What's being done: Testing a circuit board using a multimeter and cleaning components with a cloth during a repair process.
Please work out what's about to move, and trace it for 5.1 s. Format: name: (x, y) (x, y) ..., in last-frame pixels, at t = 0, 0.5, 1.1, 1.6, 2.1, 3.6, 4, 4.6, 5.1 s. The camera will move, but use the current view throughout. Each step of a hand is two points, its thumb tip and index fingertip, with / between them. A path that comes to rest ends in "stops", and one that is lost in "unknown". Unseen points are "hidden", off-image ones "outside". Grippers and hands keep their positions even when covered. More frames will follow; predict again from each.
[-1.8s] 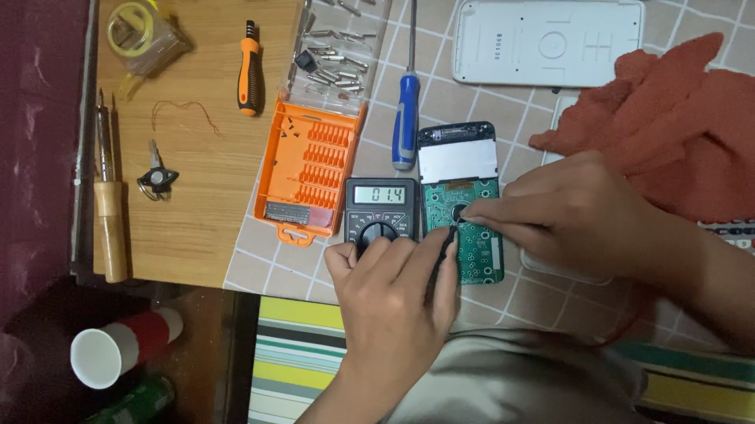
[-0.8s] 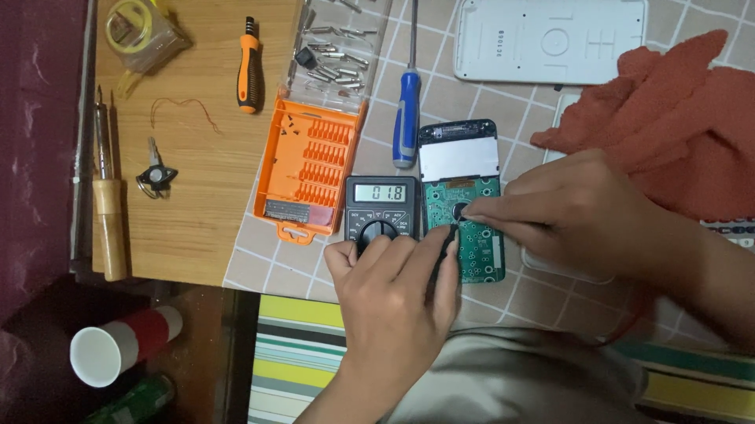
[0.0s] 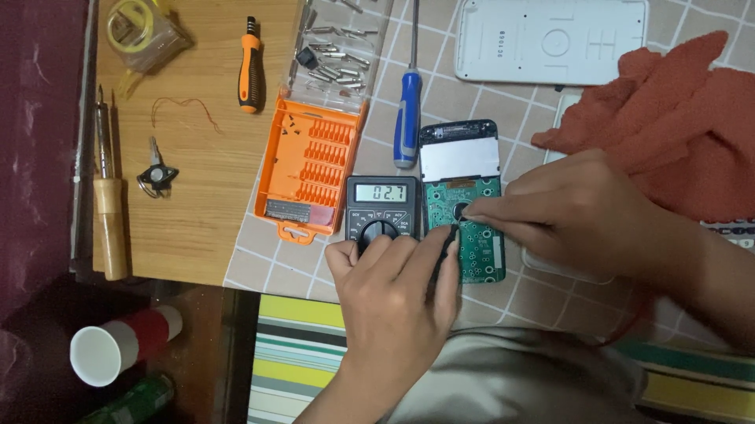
black multimeter probe: (440, 259) (440, 259) (446, 260) (469, 257) (467, 254) (469, 254) (470, 254) (479, 251) (483, 248)
red multimeter probe: (507, 221) (507, 221) (539, 184) (534, 185) (524, 189) stops
left hand: (456, 244)/(450, 233) (455, 245)/(450, 233) (461, 245)/(457, 232) (481, 240)/(474, 226) (481, 237)/(472, 225) (482, 237)/(474, 224) (482, 237)/(475, 227) (484, 239)/(479, 240) (483, 239)/(479, 252)
right hand: (484, 219)/(471, 212) (486, 219)/(471, 212) (497, 197)/(497, 187) (501, 206)/(506, 195) (492, 212)/(502, 199) (496, 215)/(502, 199) stops

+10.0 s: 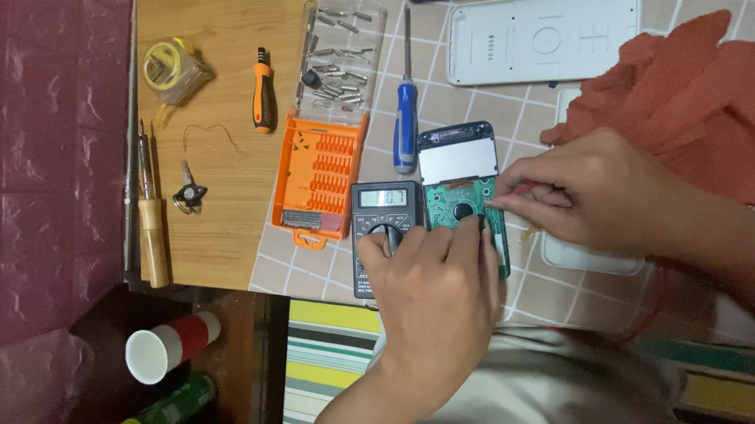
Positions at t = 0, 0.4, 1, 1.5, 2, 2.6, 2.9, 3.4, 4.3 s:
black multimeter probe: (480, 239) (480, 234) (440, 279) (433, 293) (443, 291) (449, 287) (450, 287) (449, 285) (457, 274)
red multimeter probe: (524, 188) (524, 188) (542, 182) (514, 231) (505, 232) (500, 234) (500, 238) (499, 231) (521, 197)
left hand: (479, 238)/(474, 252) (482, 234)/(472, 253) (449, 273)/(441, 262) (440, 279)/(437, 271) (452, 277)/(448, 267) (456, 279)/(452, 267) (459, 279)/(454, 266) (458, 277)/(453, 265) (459, 273)/(451, 287)
right hand: (498, 211)/(503, 202) (498, 210)/(505, 205) (496, 209)/(512, 190) (482, 247)/(496, 234) (473, 247)/(486, 235) (477, 244)/(481, 235) (474, 247)/(474, 236) (478, 247)/(481, 237) (477, 222)/(495, 207)

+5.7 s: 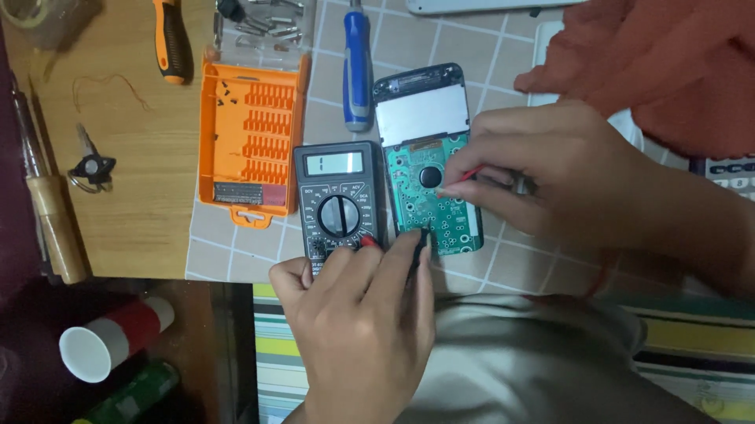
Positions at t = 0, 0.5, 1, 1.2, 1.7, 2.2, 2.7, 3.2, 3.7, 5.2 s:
red multimeter probe: (474, 173) (473, 197) (467, 199) (465, 199) (460, 207) (458, 204) (467, 188) (465, 196) stops
right hand: (449, 202)/(449, 183) (441, 216)/(447, 199) (439, 216)/(445, 203) (437, 219)/(444, 204) (433, 225)/(444, 215) (429, 225)/(444, 213) (438, 218)/(436, 201) (441, 216)/(442, 200) (438, 221)/(442, 201) (439, 208)/(442, 196)

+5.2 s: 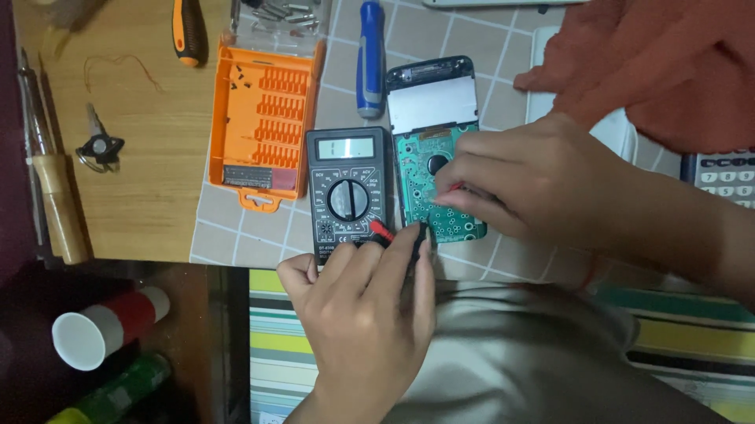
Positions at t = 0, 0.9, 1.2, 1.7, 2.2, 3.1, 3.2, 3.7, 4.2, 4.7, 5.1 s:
black multimeter probe: (415, 252) (425, 242) (426, 244) (428, 245) (438, 257) (439, 245) stops
red multimeter probe: (466, 187) (469, 184) (470, 184) (470, 186) (476, 190) (471, 184) (471, 184) (477, 185) (475, 185) (480, 184) (481, 183)
left hand: (424, 245)/(418, 233) (434, 234)/(431, 221) (436, 234)/(430, 220) (437, 237)/(429, 221) (449, 241)/(437, 223) stops

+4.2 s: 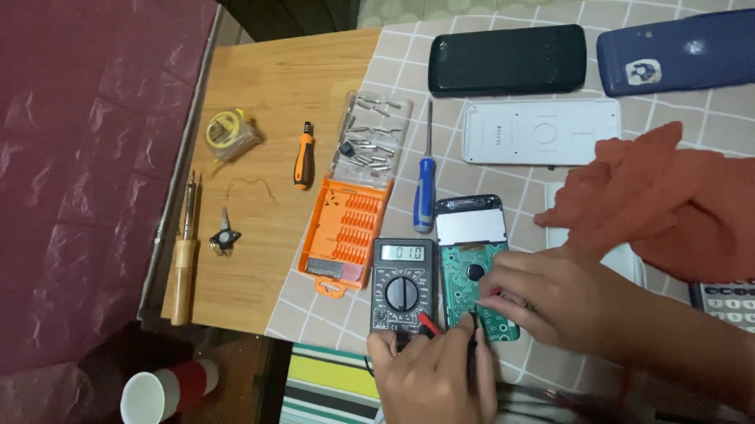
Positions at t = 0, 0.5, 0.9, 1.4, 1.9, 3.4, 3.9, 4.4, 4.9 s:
black multimeter probe: (472, 340) (474, 344) (475, 340) (470, 341) (466, 345) (442, 296) (444, 292) stops
red multimeter probe: (505, 293) (508, 293) (509, 292) (506, 291) (503, 292) (481, 237) (480, 240) (479, 246) (478, 247)
left hand: (480, 333)/(471, 329) (480, 336)/(472, 329) (484, 336)/(473, 328) (480, 336)/(470, 325) (476, 337)/(468, 328) (450, 283)/(444, 272) (451, 281)/(445, 269) (451, 283)/(447, 276) (452, 282)/(448, 278)
right hand: (488, 309)/(488, 302) (489, 305)/(489, 300) (489, 304)/(489, 301) (487, 305)/(490, 302) (487, 305)/(491, 302) (462, 260)/(463, 247) stops

